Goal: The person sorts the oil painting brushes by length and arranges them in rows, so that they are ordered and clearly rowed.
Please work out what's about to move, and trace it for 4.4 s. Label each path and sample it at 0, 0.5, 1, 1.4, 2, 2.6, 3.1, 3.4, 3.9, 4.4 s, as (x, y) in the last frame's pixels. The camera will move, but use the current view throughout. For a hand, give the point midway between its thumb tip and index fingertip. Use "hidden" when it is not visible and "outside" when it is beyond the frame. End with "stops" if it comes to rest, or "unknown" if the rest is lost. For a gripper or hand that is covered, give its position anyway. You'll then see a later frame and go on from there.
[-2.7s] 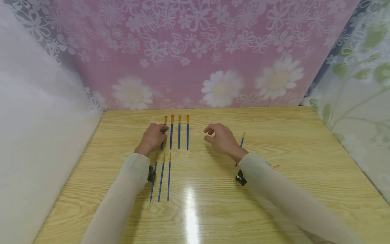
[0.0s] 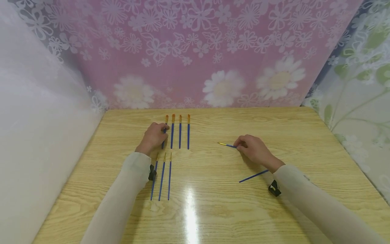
thin blue paintbrush: (237, 147) (233, 146) (216, 157) (199, 172) (181, 177) (177, 176) stops
right hand: (239, 148) (235, 145) (216, 154) (198, 166) (181, 173) (177, 173) (178, 172) (190, 169) (220, 168) (247, 164)

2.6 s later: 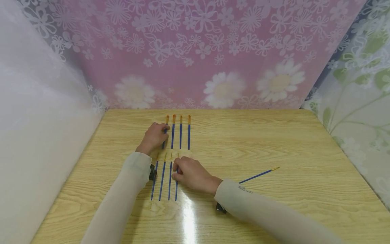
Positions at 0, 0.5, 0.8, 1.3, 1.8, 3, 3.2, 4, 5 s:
thin blue paintbrush: (260, 175) (260, 175) (260, 175) (260, 175) (260, 175) (253, 171) (253, 170) (240, 168) (191, 177)
right hand: (178, 173) (179, 172) (191, 169) (221, 169) (247, 165) (256, 172) (256, 171) (243, 168) (191, 173)

